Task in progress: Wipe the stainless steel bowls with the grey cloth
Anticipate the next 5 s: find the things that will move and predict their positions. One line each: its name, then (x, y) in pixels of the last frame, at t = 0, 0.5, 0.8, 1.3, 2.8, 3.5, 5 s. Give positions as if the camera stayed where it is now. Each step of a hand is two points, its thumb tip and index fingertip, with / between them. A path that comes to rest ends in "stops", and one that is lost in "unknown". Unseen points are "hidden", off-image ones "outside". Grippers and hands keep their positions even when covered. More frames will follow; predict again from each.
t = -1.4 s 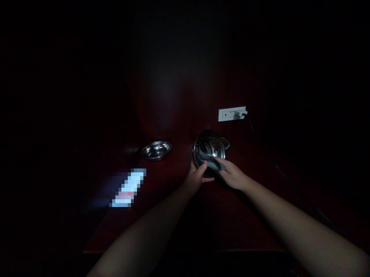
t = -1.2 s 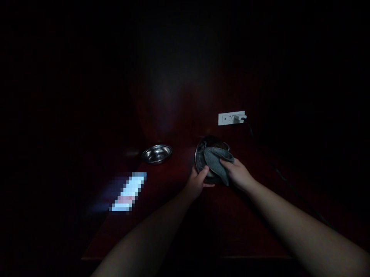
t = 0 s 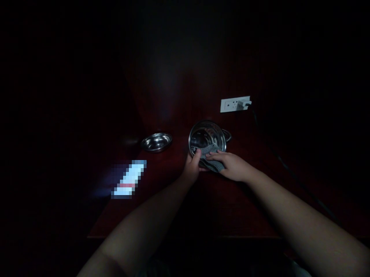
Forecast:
grey cloth: (210, 158) (211, 157) (211, 158) (211, 158) (212, 158) (213, 148) (212, 161)
right hand: (217, 168)/(204, 159) (221, 165)/(206, 157) (220, 166)/(205, 158) (219, 166)/(205, 158) (214, 164)/(208, 163) (217, 159)/(209, 145) (218, 169)/(206, 163)

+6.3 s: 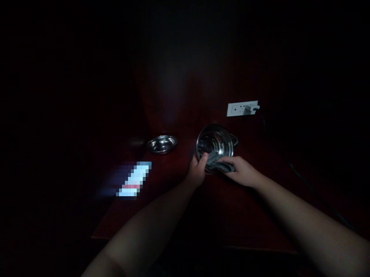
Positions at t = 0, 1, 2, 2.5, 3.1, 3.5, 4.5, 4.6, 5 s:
grey cloth: (219, 163) (218, 163) (218, 162) (218, 162) (219, 163) (223, 160) (220, 165) (218, 161) (225, 151)
left hand: (205, 153)/(205, 150) (207, 153)/(206, 150) (206, 153)/(206, 151) (206, 153)/(206, 150) (207, 154)/(207, 151) (208, 154)/(208, 151) (209, 155)/(207, 150) (210, 155)/(208, 150) (217, 160)/(213, 150)
right hand: (221, 171)/(214, 167) (221, 174)/(211, 167) (218, 171)/(210, 168) (217, 175)/(211, 167) (222, 171)/(212, 167) (227, 163)/(218, 156) (223, 172)/(211, 165) (226, 170)/(212, 162) (229, 165)/(218, 150)

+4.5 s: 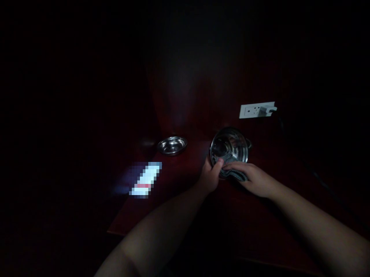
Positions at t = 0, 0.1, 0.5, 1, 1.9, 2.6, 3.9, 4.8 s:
deep stainless steel bowl: (229, 151) (227, 150) (233, 153) (227, 148) (227, 147) (238, 154) (229, 152) (234, 158)
grey cloth: (231, 170) (230, 165) (237, 155) (232, 160) (229, 161) (241, 152) (231, 168) (269, 145)
left hand: (220, 159)/(218, 153) (221, 159)/(219, 153) (229, 164)/(224, 153) (223, 164)/(219, 152) (227, 163)/(223, 152) (232, 168)/(235, 159) (216, 156)/(219, 152) (221, 159)/(223, 154)
right hand: (235, 177)/(222, 169) (238, 175)/(224, 166) (242, 170)/(230, 154) (238, 173)/(226, 163) (239, 174)/(224, 161) (239, 166)/(232, 148) (234, 169)/(228, 169) (268, 147)/(275, 142)

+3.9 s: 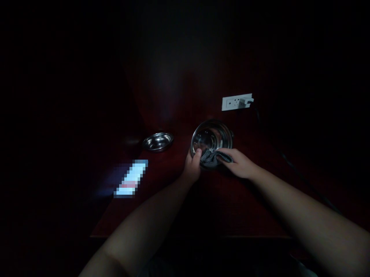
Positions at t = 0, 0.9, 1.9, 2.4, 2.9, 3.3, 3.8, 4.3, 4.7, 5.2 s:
deep stainless steel bowl: (212, 143) (216, 149) (209, 141) (208, 141) (206, 142) stops
grey cloth: (214, 158) (245, 134) (209, 156) (210, 156) (206, 160) (212, 152) (208, 161) (206, 155) (205, 154) (205, 157)
left hand: (199, 149)/(203, 144) (204, 150)/(207, 146) (197, 146)/(201, 142) (197, 146)/(198, 142) (194, 145)/(196, 142) (199, 147)/(196, 143) (197, 146)/(195, 142) (192, 145)/(191, 141) (192, 145)/(193, 142) (193, 146)/(194, 143)
right hand: (216, 159)/(211, 159) (244, 136)/(249, 130) (213, 167)/(202, 161) (211, 166)/(202, 160) (207, 174)/(197, 159) (216, 168)/(205, 155) (211, 172)/(198, 157) (214, 171)/(200, 156) (207, 169)/(200, 156) (206, 169)/(198, 157)

